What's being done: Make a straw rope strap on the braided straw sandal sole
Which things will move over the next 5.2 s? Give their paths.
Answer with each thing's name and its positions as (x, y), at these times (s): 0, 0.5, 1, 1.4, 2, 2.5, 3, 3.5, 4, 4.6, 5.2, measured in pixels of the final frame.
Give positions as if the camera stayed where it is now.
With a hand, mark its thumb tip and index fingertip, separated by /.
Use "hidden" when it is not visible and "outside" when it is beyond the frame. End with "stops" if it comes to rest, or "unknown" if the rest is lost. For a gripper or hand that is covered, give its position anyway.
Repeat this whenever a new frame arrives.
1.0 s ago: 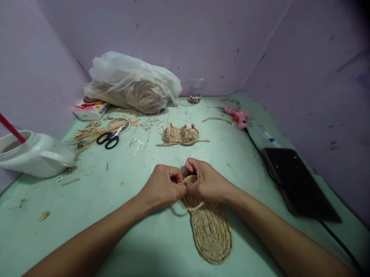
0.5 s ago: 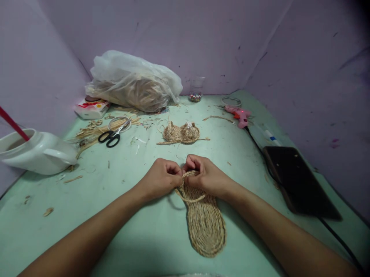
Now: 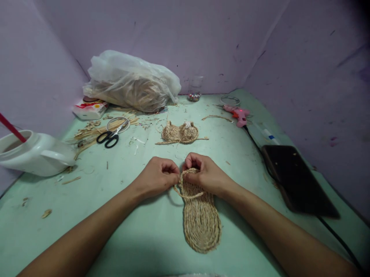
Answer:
braided straw sandal sole with rope strap: (200, 212) (202, 210) (201, 209) (201, 209) (201, 210) (200, 212) (202, 212) (191, 200) (183, 205) stops
left hand: (173, 178)/(177, 179) (176, 190)/(192, 192) (177, 186)/(194, 183) (178, 179)/(191, 179) (183, 178)/(180, 177) (178, 182)/(178, 180) (181, 182)/(179, 178) (180, 175)/(177, 178) (173, 174)/(177, 176) (175, 169)/(174, 174) (178, 173)/(180, 176)
right hand: (185, 178)/(189, 168) (185, 178)/(192, 166) (188, 178)/(192, 166) (187, 179)/(192, 166) (186, 179)/(192, 167) (184, 178)/(191, 168) (185, 179)/(194, 166) (184, 167)/(187, 161) (183, 172)/(186, 164) (185, 172)/(186, 163) (186, 174)/(185, 163)

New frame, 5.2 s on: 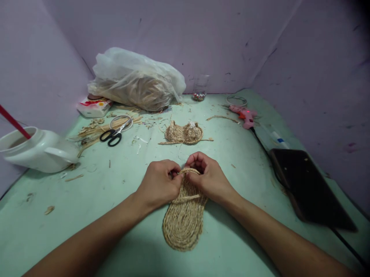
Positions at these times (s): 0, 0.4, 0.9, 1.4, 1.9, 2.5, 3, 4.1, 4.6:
braided straw sandal sole with rope strap: (186, 209) (186, 213) (188, 213) (189, 216) (189, 218) (192, 222) (190, 224) (191, 216) (189, 213)
left hand: (181, 175)/(183, 177) (179, 177)/(180, 181) (177, 178)/(178, 181) (181, 177)/(181, 182) (181, 177)/(181, 178) (176, 183)/(180, 187) (172, 181)/(176, 185) (178, 179)/(178, 177) (184, 187)/(188, 186)
right hand: (189, 176)/(189, 165) (187, 179)/(188, 169) (187, 178)/(191, 170) (187, 178)/(190, 172) (186, 179)/(182, 177) (183, 184)/(184, 180) (182, 185)/(183, 180) (182, 176)/(186, 172) (186, 170)/(193, 165)

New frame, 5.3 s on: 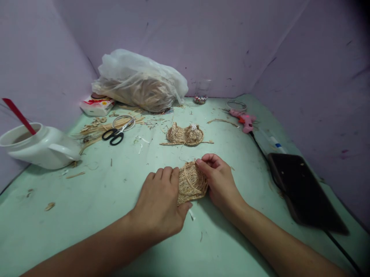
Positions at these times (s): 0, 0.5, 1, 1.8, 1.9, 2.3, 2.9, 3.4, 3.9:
braided straw sandal sole with rope strap: (183, 187) (183, 184) (184, 184) (179, 179) (178, 179) (180, 178) (183, 189) (179, 192) (186, 197)
left hand: (188, 201)/(180, 172) (182, 198)/(180, 177) (181, 198)/(181, 168) (182, 189)/(172, 167) (181, 188)/(172, 170) (184, 187)/(173, 172) (174, 172)/(166, 177) (172, 169)/(172, 164) (176, 175)/(176, 167)
right hand: (195, 159)/(203, 160) (195, 160)/(198, 159) (195, 162)/(196, 164) (190, 162)/(185, 155) (189, 167)/(183, 154) (185, 169)/(183, 152) (188, 160)/(180, 152) (187, 178)/(187, 161) (184, 172)/(185, 153)

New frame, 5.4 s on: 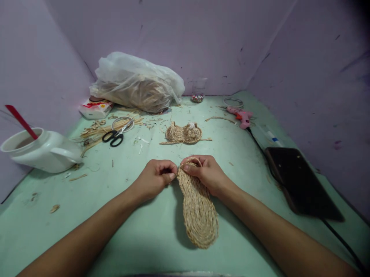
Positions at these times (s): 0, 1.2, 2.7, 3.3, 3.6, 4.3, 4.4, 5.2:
braided straw sandal sole with rope strap: (197, 203) (195, 204) (185, 190) (186, 188) (184, 189) (180, 202) (181, 203) (178, 184)
left hand: (177, 178)/(176, 178) (180, 177)/(178, 181) (169, 169)/(171, 167) (167, 168)/(170, 168) (166, 168)/(169, 169) (175, 177)/(181, 172) (175, 177)/(182, 171) (174, 166)/(175, 166)
right hand: (181, 168)/(182, 167) (182, 169)/(181, 168) (195, 173)/(188, 166) (194, 172)/(192, 164) (192, 174)/(193, 166) (186, 172)/(182, 169) (186, 172)/(180, 169) (189, 159)/(188, 158)

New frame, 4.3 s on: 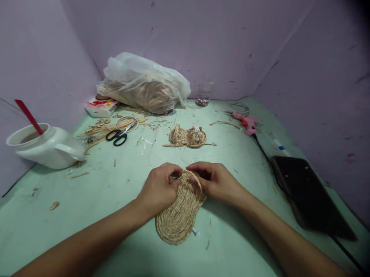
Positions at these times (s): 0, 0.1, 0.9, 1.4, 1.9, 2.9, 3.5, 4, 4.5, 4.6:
braided straw sandal sole with rope strap: (182, 208) (182, 209) (181, 188) (174, 181) (176, 169) (180, 176) (179, 174) (170, 164) (168, 161) (167, 162)
pink hot glue gun: (248, 122) (248, 122) (248, 122) (248, 122) (248, 122) (248, 122) (248, 122) (248, 122) (258, 114) (274, 102)
left hand: (177, 181)/(184, 175) (177, 180)/(185, 175) (177, 169)/(179, 169) (170, 169)/(171, 172) (167, 166)/(171, 165) (173, 172)/(176, 171) (167, 165)/(169, 169) (159, 158)/(160, 158) (155, 155)/(159, 158) (155, 156)/(159, 158)
right hand: (189, 177)/(185, 173) (189, 177)/(183, 173) (193, 164)/(192, 162) (191, 168)/(195, 165) (192, 165)/(193, 162) (185, 164)/(189, 170) (235, 137)/(230, 136) (264, 134)/(265, 137) (253, 108)/(253, 107) (254, 111)/(251, 110)

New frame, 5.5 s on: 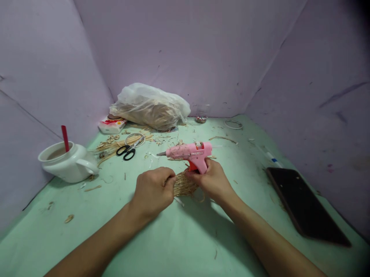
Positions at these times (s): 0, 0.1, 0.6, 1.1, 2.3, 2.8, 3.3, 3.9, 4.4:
pink hot glue gun: (193, 154) (193, 154) (221, 152) (218, 188) (211, 188) (214, 187) (215, 186) (222, 185) (223, 184)
right hand: (187, 173)/(192, 170) (187, 172)/(191, 169) (210, 170)/(210, 162) (217, 202)/(224, 212) (211, 201)/(220, 211) (213, 201)/(222, 210) (214, 200)/(224, 212) (219, 198)/(226, 209) (218, 197)/(226, 208)

